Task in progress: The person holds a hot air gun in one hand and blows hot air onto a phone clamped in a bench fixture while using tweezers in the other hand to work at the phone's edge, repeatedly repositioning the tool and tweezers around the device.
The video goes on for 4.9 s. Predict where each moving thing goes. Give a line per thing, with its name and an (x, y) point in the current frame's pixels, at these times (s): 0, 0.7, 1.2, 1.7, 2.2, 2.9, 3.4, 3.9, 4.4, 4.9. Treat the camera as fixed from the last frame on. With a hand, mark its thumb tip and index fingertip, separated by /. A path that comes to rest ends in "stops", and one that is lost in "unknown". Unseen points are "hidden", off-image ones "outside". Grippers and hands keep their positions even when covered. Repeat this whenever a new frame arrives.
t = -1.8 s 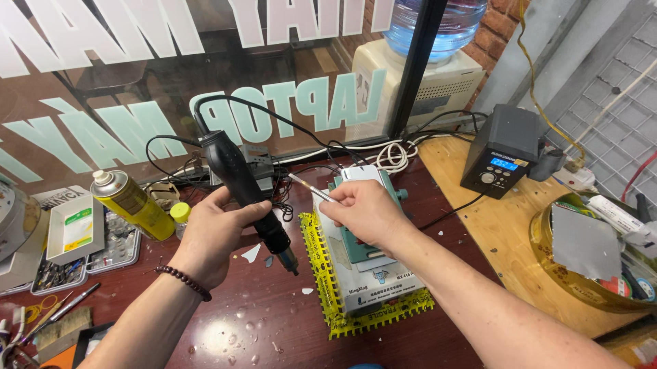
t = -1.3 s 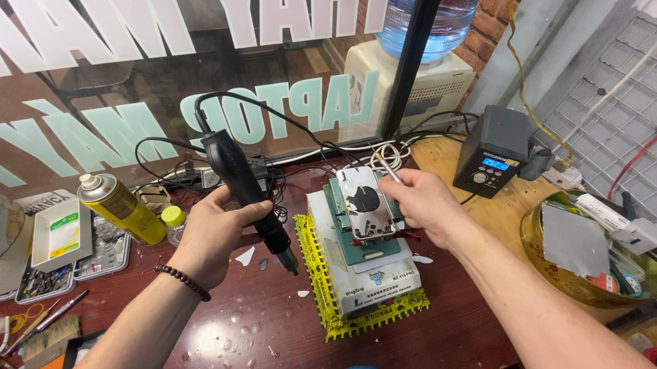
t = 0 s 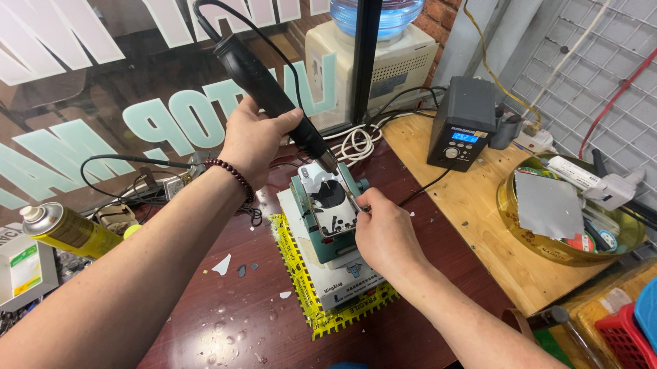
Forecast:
black hot air gun: (274, 99) (283, 94) (285, 89) (283, 87) (279, 88) (290, 89) (292, 88) (292, 89) (295, 88) (284, 86)
left hand: (298, 113)/(287, 101) (307, 108)/(297, 93) (309, 109)/(301, 93) (309, 104)/(301, 91) (306, 105)/(297, 91) (313, 106)/(305, 92) (314, 108)/(304, 95) (315, 108)/(309, 95) (317, 109)/(310, 94) (306, 110)/(299, 94)

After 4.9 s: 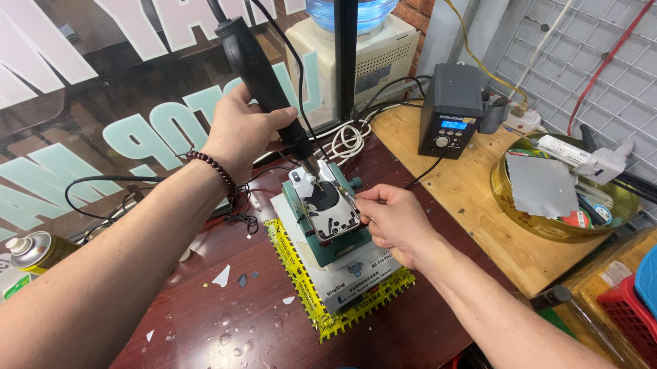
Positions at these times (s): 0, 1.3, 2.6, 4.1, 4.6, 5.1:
black hot air gun: (267, 90) (277, 87) (259, 88) (270, 89) (235, 102) (235, 108)
thin metal tweezers: (347, 193) (346, 188) (345, 189) (337, 183) (348, 185) (352, 183)
left hand: (292, 113)/(283, 97) (301, 108)/(293, 93) (287, 108)/(274, 92) (296, 107)/(285, 90) (265, 115)/(253, 102) (263, 124)/(253, 109)
right hand: (358, 201)/(359, 203) (357, 201)/(355, 201) (360, 207)/(357, 204) (348, 191)/(349, 192) (356, 195)/(356, 192) (371, 191)/(369, 188)

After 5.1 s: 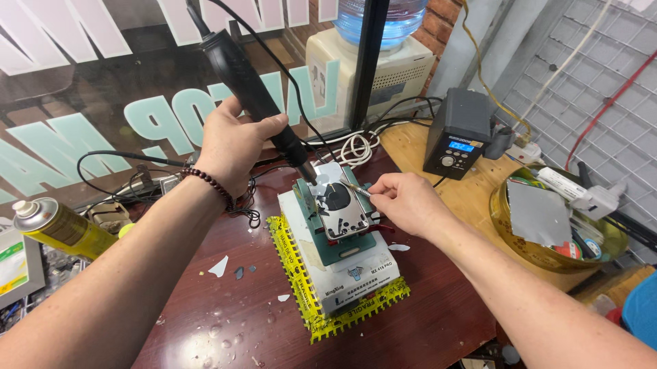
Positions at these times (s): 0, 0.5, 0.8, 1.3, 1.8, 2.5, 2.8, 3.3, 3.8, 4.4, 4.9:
black hot air gun: (258, 101) (254, 105) (255, 105) (255, 108) (250, 110) (250, 109) (250, 110) (251, 108) (242, 112) (264, 102) (276, 96)
thin metal tweezers: (357, 190) (341, 190) (339, 192) (334, 194) (334, 194) (334, 195) (335, 195) (331, 195) (342, 187) (343, 192) (348, 191)
left hand: (283, 120)/(275, 105) (285, 120)/(273, 105) (286, 120)/(273, 105) (284, 125)/(272, 110) (281, 128)/(267, 110) (279, 125)/(264, 109) (281, 125)/(265, 107) (281, 123)/(266, 106) (272, 126)/(257, 113) (291, 117)/(281, 104) (301, 112)/(290, 98)
right hand: (375, 200)/(373, 197) (359, 193)/(354, 189) (356, 195)/(352, 194) (352, 200)/(350, 201) (348, 202)/(345, 203) (352, 200)/(350, 200) (350, 198)/(347, 198) (346, 199)/(342, 200) (350, 190)/(348, 194) (359, 199)/(356, 202) (362, 200)/(360, 204)

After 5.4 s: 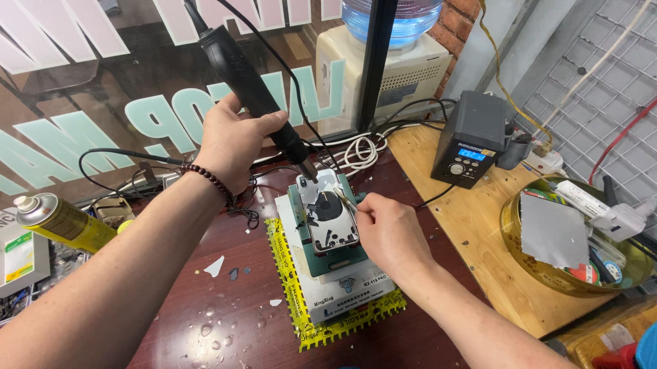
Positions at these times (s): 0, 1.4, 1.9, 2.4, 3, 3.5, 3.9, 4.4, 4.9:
black hot air gun: (257, 98) (216, 128) (231, 103) (275, 94) (275, 94) (277, 92) (279, 94) (275, 88) (267, 97)
thin metal tweezers: (347, 202) (368, 193) (346, 192) (344, 198) (342, 197) (343, 195) (343, 195) (356, 189) (344, 191)
left hand: (284, 115)/(275, 103) (237, 144)/(235, 129) (250, 110)/(246, 108) (299, 109)/(286, 97) (298, 108)/(286, 97) (301, 108)/(290, 96) (302, 109)/(290, 97) (299, 100)/(286, 91) (289, 113)/(278, 100)
right hand: (361, 210)/(359, 211) (377, 207)/(377, 207) (359, 204)/(357, 202) (356, 206)/(353, 207) (355, 210)/(355, 214) (353, 211)/(356, 214) (355, 209)/(359, 214) (363, 199)/(365, 203) (359, 205)/(360, 207)

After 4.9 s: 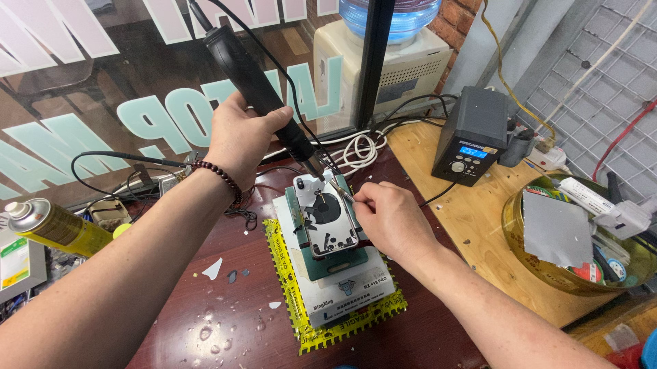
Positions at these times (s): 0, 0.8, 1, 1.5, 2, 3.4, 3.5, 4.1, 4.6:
thin metal tweezers: (343, 192) (346, 189) (340, 194) (336, 191) (335, 190) (334, 196) (333, 196) (332, 191) (328, 193)
right hand: (358, 205)/(360, 207) (357, 199)/(355, 199) (355, 204)/(354, 202) (354, 200)/(354, 196) (352, 200)/(353, 197) (348, 206)/(350, 204) (347, 207)/(349, 206) (349, 198)/(350, 195) (344, 201)/(345, 205)

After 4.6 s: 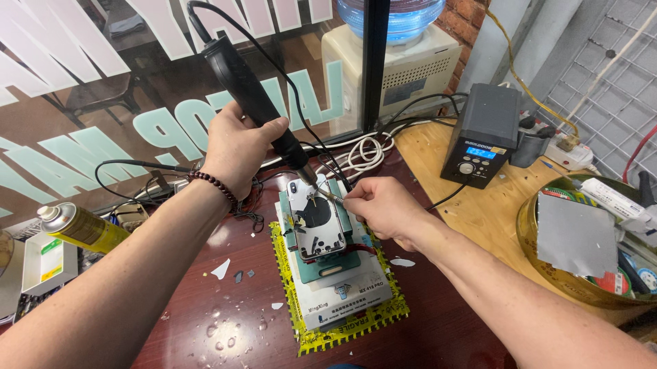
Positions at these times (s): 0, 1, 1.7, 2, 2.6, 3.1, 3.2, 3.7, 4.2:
black hot air gun: (258, 107) (173, 133) (256, 101) (257, 104) (237, 104) (259, 104) (258, 102) (258, 101) (246, 99)
thin metal tweezers: (331, 197) (341, 197) (337, 201) (335, 200) (339, 200) (334, 196) (334, 197) (336, 198) (347, 196)
left hand: (284, 122)/(275, 112) (196, 149)/(190, 136) (282, 120)/(274, 108) (284, 122)/(275, 108) (265, 120)/(258, 109) (285, 123)/(277, 108) (285, 120)/(276, 107) (283, 119)/(276, 107) (272, 115)/(260, 104)
right hand: (346, 204)/(348, 208) (357, 209)/(354, 204) (353, 210)/(350, 206) (351, 211)/(348, 206) (356, 212)/(356, 208) (351, 204)/(350, 202) (349, 203)/(349, 201) (354, 208)/(353, 206) (364, 207)/(364, 207)

